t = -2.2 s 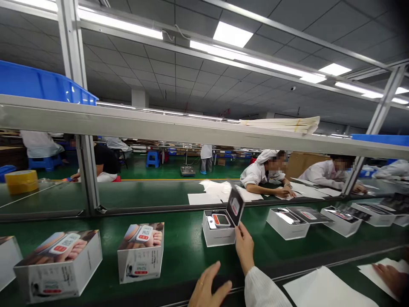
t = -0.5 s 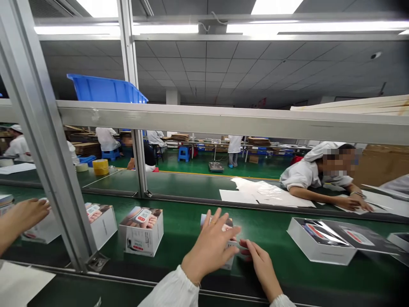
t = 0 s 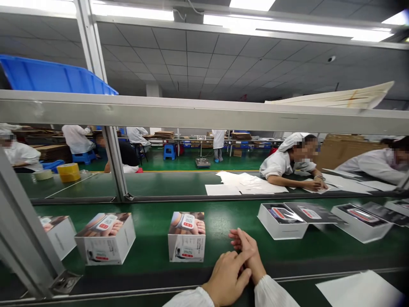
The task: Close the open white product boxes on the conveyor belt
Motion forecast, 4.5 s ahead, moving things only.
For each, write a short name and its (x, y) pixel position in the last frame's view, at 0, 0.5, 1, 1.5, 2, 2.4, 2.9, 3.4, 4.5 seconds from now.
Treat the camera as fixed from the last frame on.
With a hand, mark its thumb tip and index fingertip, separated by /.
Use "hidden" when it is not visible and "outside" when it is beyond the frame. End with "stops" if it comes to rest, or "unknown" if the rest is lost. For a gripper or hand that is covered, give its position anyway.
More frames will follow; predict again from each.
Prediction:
white product box with printed lid: (282, 221) (282, 221) (282, 221) (282, 221) (255, 220) (238, 222) (247, 230) (226, 232) (169, 236)
white product box with printed lid: (361, 223) (361, 223) (361, 223) (361, 223) (361, 223) (361, 223) (361, 223) (361, 223) (276, 227)
left hand: (249, 276)/(254, 254) (250, 278)/(256, 254) (248, 273)/(254, 252) (246, 267)/(251, 249) (234, 251)/(240, 240) (225, 246)/(226, 221) (237, 254)/(247, 233) (220, 235)/(228, 220) (237, 259)/(249, 246)
right hand: (239, 228)/(232, 232) (238, 229)/(231, 232) (238, 227)/(231, 232) (284, 226)/(282, 230) (261, 223)/(261, 220) (247, 227)/(244, 221) (259, 220)/(250, 217) (229, 225)/(223, 224) (291, 224)/(288, 221)

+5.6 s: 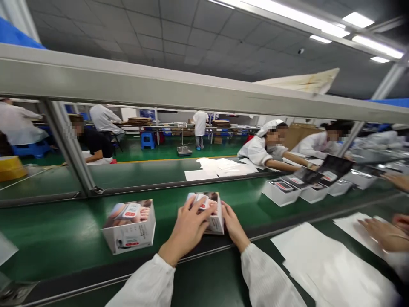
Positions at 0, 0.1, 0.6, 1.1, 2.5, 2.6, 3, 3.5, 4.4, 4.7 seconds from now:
white product box with printed lid: (206, 212) (209, 213) (201, 211) outside stops
white product box with printed lid: (280, 191) (280, 191) (280, 191) (280, 191) (280, 191) (280, 191) (280, 191) (231, 203) (213, 207) (211, 213)
left hand: (205, 223)/(217, 207) (203, 219)/(215, 206) (193, 214)/(204, 203) (225, 254)/(229, 257) (233, 269)/(232, 263) (233, 269)/(232, 262) (231, 270)/(231, 262) (230, 264)/(231, 261) (204, 223)/(203, 198) (205, 224)/(218, 195)
right hand: (222, 206)/(220, 202) (216, 207)/(216, 203) (218, 207)/(213, 211) (228, 204)/(221, 208) (225, 209)/(221, 212) (225, 209)/(221, 212) (251, 204)/(251, 204) (246, 198)/(248, 201) (227, 204)/(223, 199) (218, 204)/(212, 204)

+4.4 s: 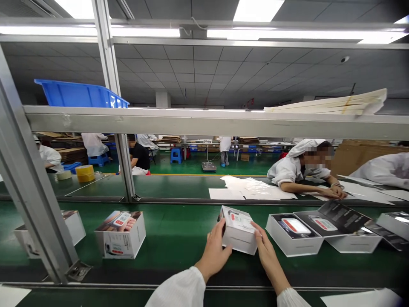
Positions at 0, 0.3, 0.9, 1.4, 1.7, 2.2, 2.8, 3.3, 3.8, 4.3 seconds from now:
white product box with printed lid: (238, 229) (235, 235) (208, 241) (187, 241) stops
white product box with printed lid: (294, 235) (294, 235) (294, 235) (262, 236) (253, 238) (247, 247) (211, 242) (193, 240) (173, 235) (173, 235)
white product box with printed lid: (353, 239) (353, 239) (353, 239) (353, 239) (353, 239) (353, 239) (353, 239) (353, 239) (275, 236) (253, 236)
left hand: (229, 247)/(228, 219) (230, 248)/(244, 218) (203, 248)/(213, 215) (258, 257)/(259, 224) (245, 256)/(238, 223) (243, 258)/(256, 224) (214, 250)/(219, 214) (195, 247)/(206, 214) (225, 260)/(231, 229) (244, 252)/(237, 219)
right hand: (256, 230)/(252, 224) (245, 228)/(239, 227) (305, 235)/(306, 238) (273, 238)/(270, 227) (261, 235)/(259, 227) (254, 230)/(247, 226) (250, 238)/(243, 237) (291, 242)/(286, 238) (283, 228)/(283, 227) (260, 236)/(256, 227)

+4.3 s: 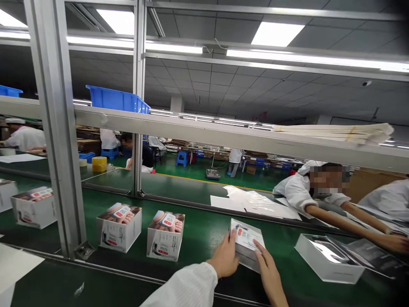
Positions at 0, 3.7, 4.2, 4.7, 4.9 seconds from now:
white product box with printed lid: (247, 243) (124, 220) stops
white product box with printed lid: (329, 258) (246, 244) (234, 239) (222, 234) (219, 234)
left hand: (238, 264)/(235, 230) (235, 261)/(239, 245) (227, 265)/(231, 250) (218, 254)/(219, 228) (212, 256)/(209, 225)
right hand: (256, 250)/(253, 241) (271, 242)/(277, 243) (254, 242)/(268, 241) (234, 242)/(232, 235) (232, 239)/(233, 233)

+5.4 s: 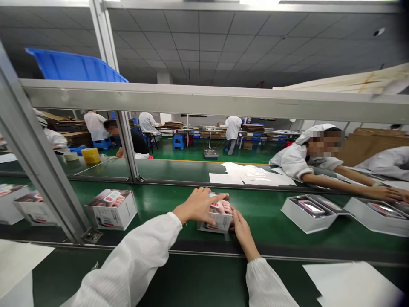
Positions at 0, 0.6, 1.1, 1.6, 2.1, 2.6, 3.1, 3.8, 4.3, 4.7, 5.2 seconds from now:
white product box with printed lid: (216, 213) (199, 217) (100, 205) stops
white product box with printed lid: (308, 213) (308, 213) (308, 213) (308, 213) (308, 213) (258, 208) (248, 208) (227, 208) (227, 221) (210, 218) (131, 205)
left hand: (216, 225)/(227, 195) (200, 228)/(208, 195) (236, 270)/(238, 247) (237, 279)/(242, 273) (236, 300)/(243, 271) (235, 287)/(242, 270) (227, 250)/(237, 240) (220, 225)/(217, 201) (226, 229)/(235, 200) (209, 224)/(217, 197) (244, 272)/(245, 258)
right hand: (233, 210)/(230, 207) (234, 213)/(228, 215) (240, 213)/(233, 214) (239, 213)/(232, 215) (235, 213)/(229, 215) (283, 209)/(281, 214) (262, 214)/(262, 207) (242, 211)/(242, 206) (241, 211)/(238, 209) (241, 214)/(235, 214) (242, 215)/(237, 215)

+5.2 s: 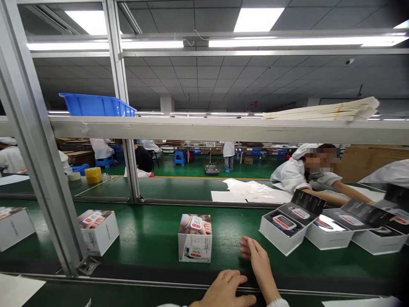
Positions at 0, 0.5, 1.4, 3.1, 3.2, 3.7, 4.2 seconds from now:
white product box with printed lid: (283, 230) (283, 230) (254, 229) (208, 237) (199, 232) stops
white product box with printed lid: (328, 232) (328, 232) (328, 232) (264, 225) (261, 224) (249, 224) (241, 237)
left hand: outside/(255, 291) outside/(257, 300) (241, 301)/(251, 292) (209, 241)/(216, 214) (223, 235)/(230, 215) (239, 246)/(234, 215) (228, 247)/(234, 213)
right hand: (248, 237)/(242, 237) (251, 237)/(245, 237) (272, 231)/(272, 227) (279, 223)/(279, 223) (276, 225)/(277, 219) (258, 226)/(255, 221) unknown

